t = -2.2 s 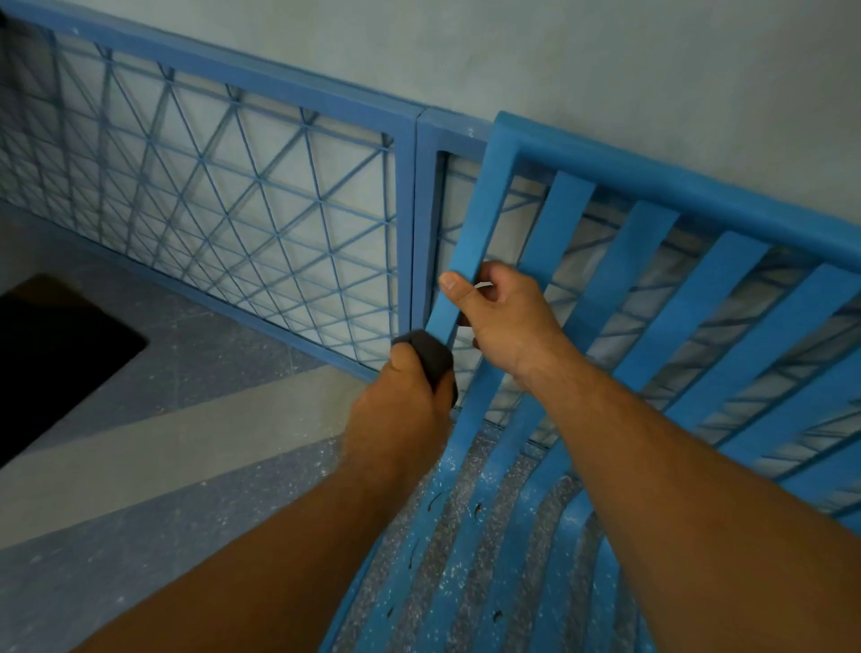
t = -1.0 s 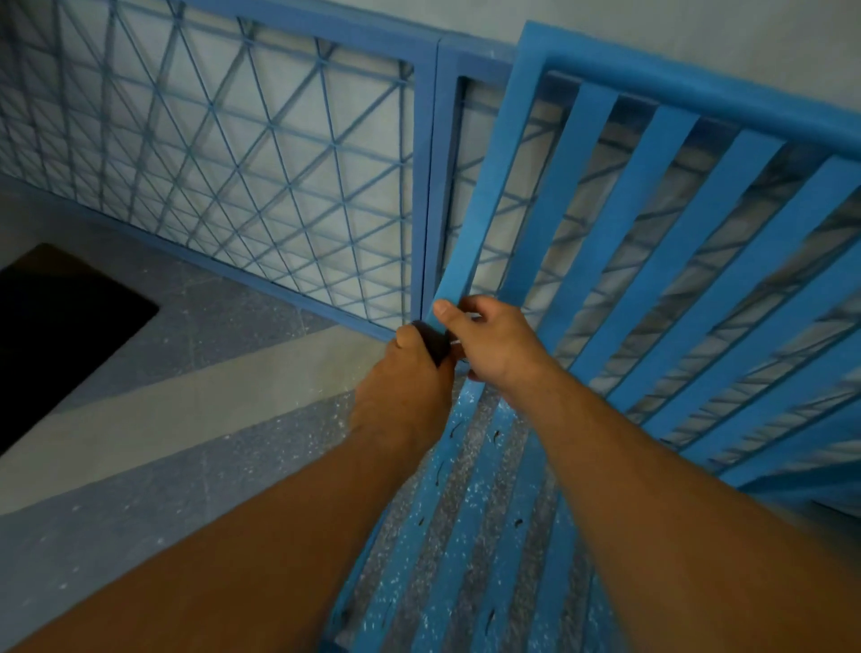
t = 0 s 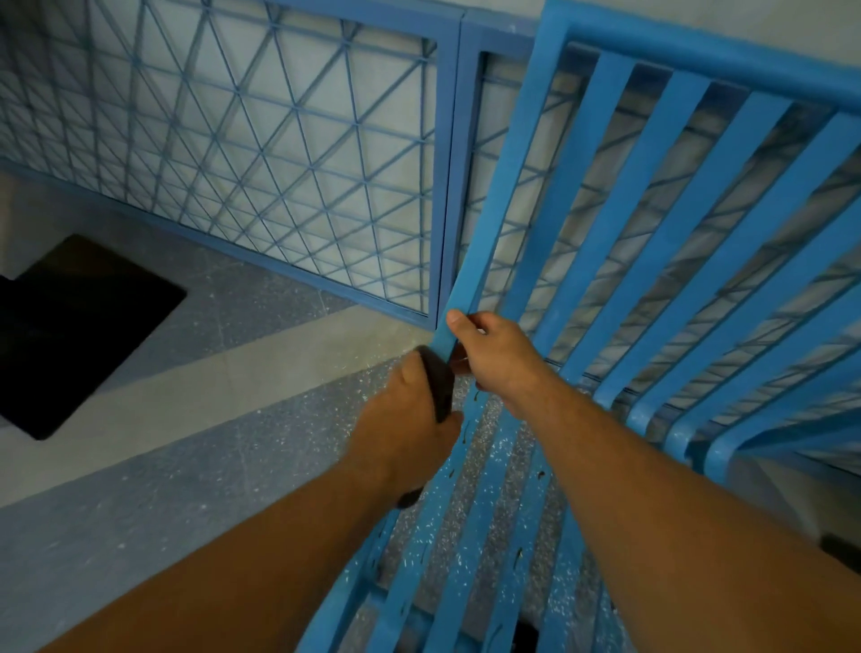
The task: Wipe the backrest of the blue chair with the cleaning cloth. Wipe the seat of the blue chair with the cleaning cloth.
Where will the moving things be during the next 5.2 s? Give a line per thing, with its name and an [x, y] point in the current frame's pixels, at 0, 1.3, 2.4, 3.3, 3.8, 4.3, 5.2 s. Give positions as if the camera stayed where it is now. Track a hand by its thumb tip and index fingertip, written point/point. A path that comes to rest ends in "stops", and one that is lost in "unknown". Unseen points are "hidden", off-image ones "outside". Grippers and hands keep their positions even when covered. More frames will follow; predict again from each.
dark cleaning cloth: [439, 385] [404, 432] [376, 528] [408, 450] [370, 545] [366, 593] outside
left hand: [457, 398]/[429, 359] [424, 453]/[394, 417] [389, 542]/[367, 507] [416, 461]/[386, 459] [368, 567]/[369, 507] [354, 527]/[348, 517] outside
right hand: [453, 308]/[449, 325] [426, 372]/[418, 395] [415, 399]/[406, 415] [411, 395]/[407, 408] [382, 521]/[370, 530] [395, 586]/[390, 575] outside

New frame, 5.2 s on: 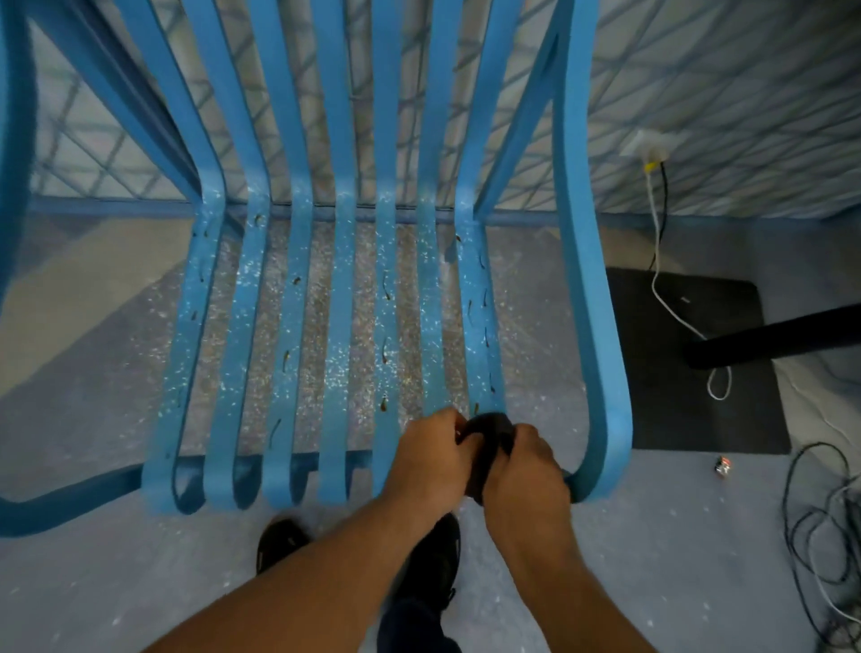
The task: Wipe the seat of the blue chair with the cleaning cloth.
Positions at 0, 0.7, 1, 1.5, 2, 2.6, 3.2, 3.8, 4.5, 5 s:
dark cleaning cloth: [487, 442] [477, 424] [474, 412] [473, 405] [467, 382] [470, 364] [465, 336] [465, 329] [462, 320] [460, 290]
left hand: [479, 428]/[471, 436] [409, 394]/[414, 386] [382, 376]/[376, 362] [371, 356]/[347, 329] [357, 336]/[317, 306] [354, 335]/[340, 341] [354, 337]/[330, 323] [358, 334]/[333, 323] [355, 333]/[328, 320] [371, 261]/[348, 268]
right hand: [503, 444]/[504, 441] [457, 421]/[497, 409] [457, 402]/[496, 400] [455, 414]/[498, 380] [468, 387]/[491, 376] [464, 366]/[486, 359] [459, 339]/[484, 331] [458, 332]/[486, 317] [452, 325]/[487, 303] [451, 295]/[483, 274]

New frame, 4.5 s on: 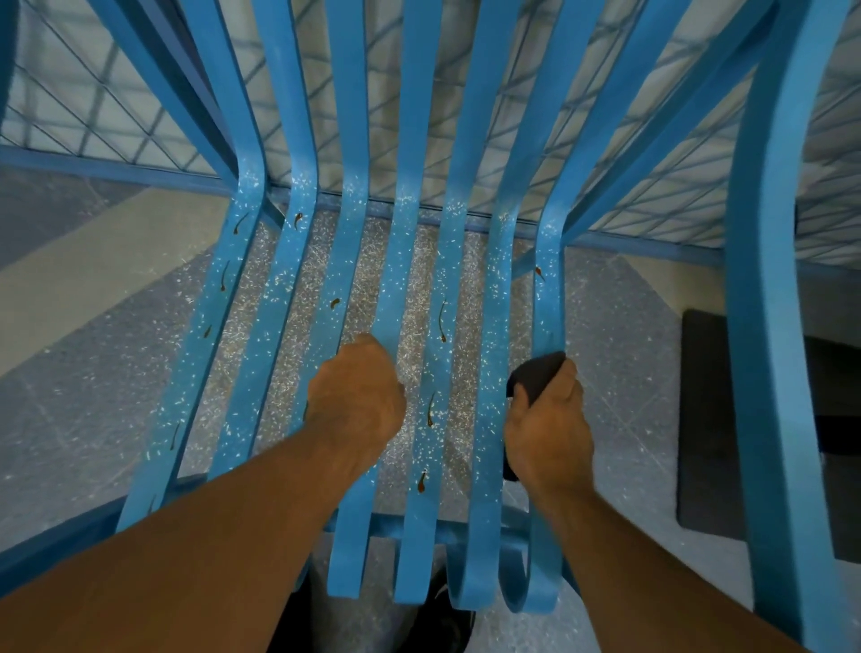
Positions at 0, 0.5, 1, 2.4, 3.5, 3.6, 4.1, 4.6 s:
dark cleaning cloth: [533, 378] [534, 339] [538, 254] [533, 227] [538, 211] [544, 197] [592, 102] [531, 257]
left hand: [398, 380]/[367, 358] [430, 289]/[399, 296] [406, 292]/[379, 265] [403, 293]/[382, 270] [402, 287]/[385, 271] [408, 283]/[384, 268] stops
right hand: [520, 384]/[567, 361] [523, 344]/[566, 322] [533, 248]/[562, 247] [552, 210]/[563, 216] [550, 189]/[565, 209] [560, 169]/[578, 184] [633, 73]/[635, 87] [547, 228]/[550, 255]

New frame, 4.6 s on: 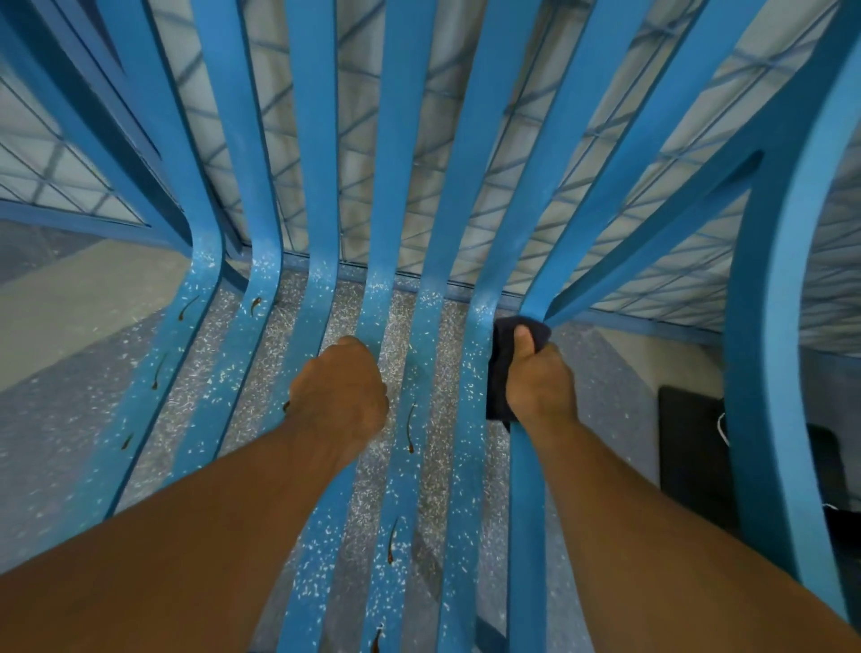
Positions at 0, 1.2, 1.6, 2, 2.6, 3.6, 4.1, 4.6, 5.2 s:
dark cleaning cloth: [509, 350] [501, 494] outside outside outside outside outside [436, 632] [443, 621]
left hand: [377, 385]/[349, 361] [380, 387]/[349, 380] [385, 569]/[362, 524] outside outside outside outside/[274, 584] [324, 602]/[289, 525] [289, 498]/[235, 468]
right hand: [525, 323]/[528, 347] [515, 467]/[536, 463] outside/[542, 616] outside outside outside/[501, 651] outside/[480, 622] [428, 629]/[476, 598] [417, 629]/[486, 582]

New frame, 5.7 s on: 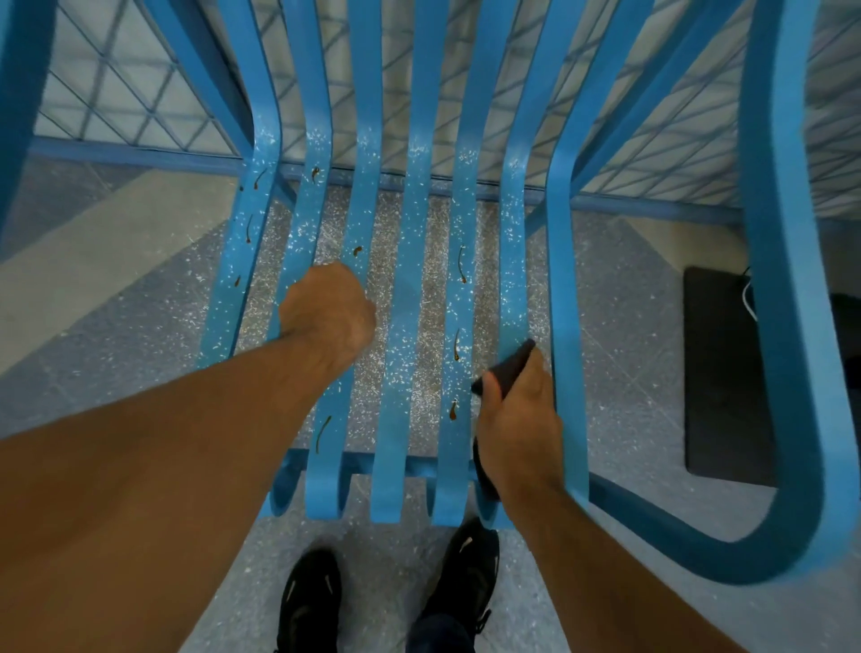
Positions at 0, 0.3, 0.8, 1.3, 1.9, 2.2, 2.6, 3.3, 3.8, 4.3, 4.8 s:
dark cleaning cloth: [502, 374] [490, 364] [499, 373] [493, 324] [487, 284] [488, 313] [498, 283] [496, 236] [498, 147] [526, 53] [499, 158]
left hand: [371, 304]/[348, 319] [361, 310]/[348, 319] [360, 310]/[347, 320] [362, 314]/[347, 320] [360, 316]/[348, 318] [366, 298]/[346, 308] [388, 228]/[364, 236] [369, 229]/[363, 234] [372, 232]/[364, 232] [377, 220]/[366, 228] [367, 227]/[361, 231]
right hand: [487, 371]/[527, 350] [492, 331]/[513, 348] [481, 376]/[533, 333] [495, 301]/[526, 298] [503, 251]/[515, 269] [490, 280]/[519, 281] [486, 276]/[530, 248] [488, 225]/[531, 203] [506, 108]/[534, 119] [557, 8]/[573, 25] [537, 119]/[528, 148]

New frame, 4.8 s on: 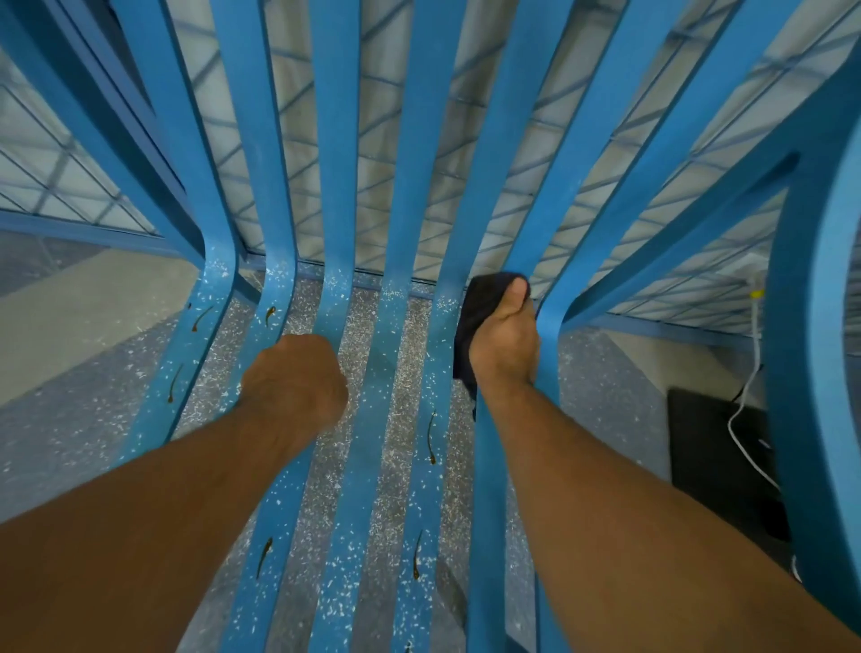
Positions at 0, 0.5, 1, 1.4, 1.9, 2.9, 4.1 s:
dark cleaning cloth: [482, 307] [467, 449] [470, 353] [465, 396] [466, 409] [450, 640] outside
left hand: [323, 382]/[315, 387] [327, 383]/[315, 391] [324, 389]/[312, 393] [326, 388]/[315, 395] [325, 392]/[310, 394] [344, 461]/[283, 459] outside
right hand: [524, 279]/[513, 296] [469, 419]/[492, 418] [471, 339]/[496, 346] [470, 352]/[494, 373] [475, 373]/[493, 382] [471, 611]/[488, 619] outside

